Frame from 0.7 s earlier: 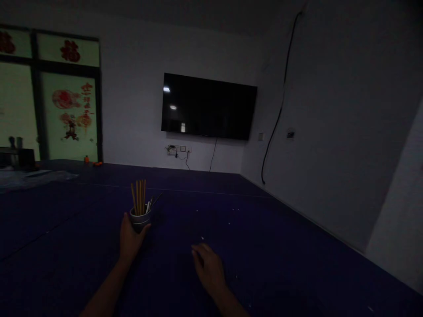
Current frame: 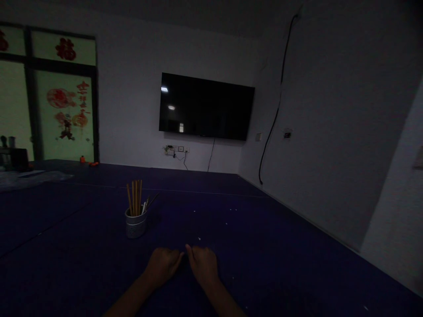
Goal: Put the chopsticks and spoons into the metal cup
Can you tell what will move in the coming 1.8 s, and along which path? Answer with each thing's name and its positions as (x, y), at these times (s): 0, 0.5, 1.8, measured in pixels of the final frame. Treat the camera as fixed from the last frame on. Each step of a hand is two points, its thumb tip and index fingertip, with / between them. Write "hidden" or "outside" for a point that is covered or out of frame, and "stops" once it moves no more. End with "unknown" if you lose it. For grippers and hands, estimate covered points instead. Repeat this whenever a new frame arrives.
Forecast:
left hand: (182, 255)/(176, 264) (154, 206)/(151, 211) (140, 207)/(136, 205)

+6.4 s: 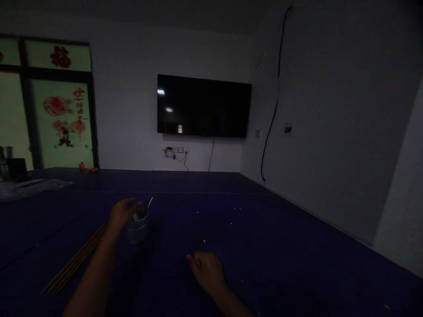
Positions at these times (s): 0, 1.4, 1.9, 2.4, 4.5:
bunch of metal spoons: (145, 210) hidden hidden (102, 248) (102, 248)

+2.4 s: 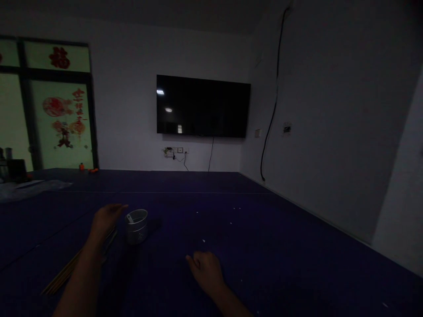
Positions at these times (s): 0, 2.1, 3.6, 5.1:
right hand: (188, 256)/(195, 272) (190, 254)/(197, 269) (200, 254)/(207, 273) (199, 255)/(206, 274)

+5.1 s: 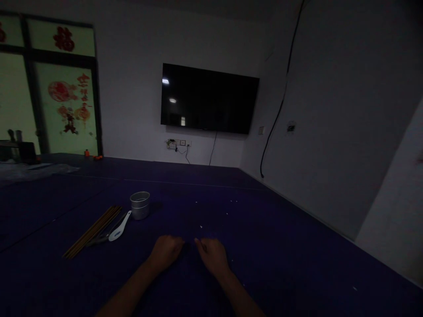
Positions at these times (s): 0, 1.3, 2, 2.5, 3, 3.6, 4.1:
bunch of wooden chopsticks: (93, 232) (95, 227) (99, 227) (99, 225) (124, 222) (166, 216) (185, 244)
left hand: (182, 242)/(179, 251) (99, 227)/(94, 233) (101, 226)/(95, 234) (104, 226)/(96, 234) unknown
right hand: (196, 238)/(201, 254) (197, 238)/(203, 255) (196, 239)/(203, 256) (196, 240)/(202, 256) (195, 239)/(201, 256) (193, 231)/(188, 236) (190, 235)/(182, 235)

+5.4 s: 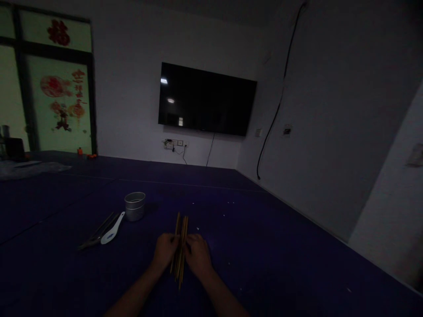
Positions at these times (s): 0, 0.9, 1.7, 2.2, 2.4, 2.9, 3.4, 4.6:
left hand: (179, 234)/(181, 247) (173, 239)/(177, 242) (177, 240)/(180, 240) (177, 242)/(182, 239) (177, 240)/(183, 237) (178, 240)/(182, 239) (178, 239)/(183, 236) (172, 239)/(178, 237)
right hand: (185, 244)/(180, 243) (181, 249)/(175, 239) (183, 247)/(179, 237) (184, 249)/(176, 242) (183, 247)/(179, 238) stops

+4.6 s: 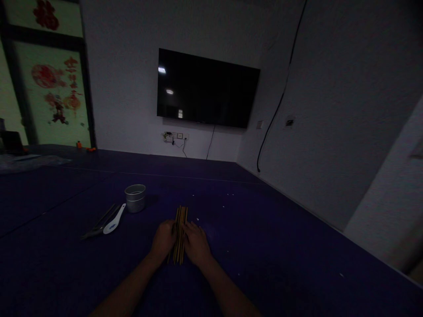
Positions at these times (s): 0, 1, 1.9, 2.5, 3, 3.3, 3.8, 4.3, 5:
left hand: (173, 229)/(179, 227) (179, 226)/(179, 232) (180, 233)/(184, 233) (178, 233)/(180, 233) (178, 232)/(178, 235) (178, 234)/(179, 234) (179, 236)/(179, 236) (181, 235)/(182, 235) (168, 229)/(168, 231)
right hand: (186, 237)/(180, 225) (182, 238)/(177, 225) (188, 233)/(178, 229) (189, 235)/(179, 232) stops

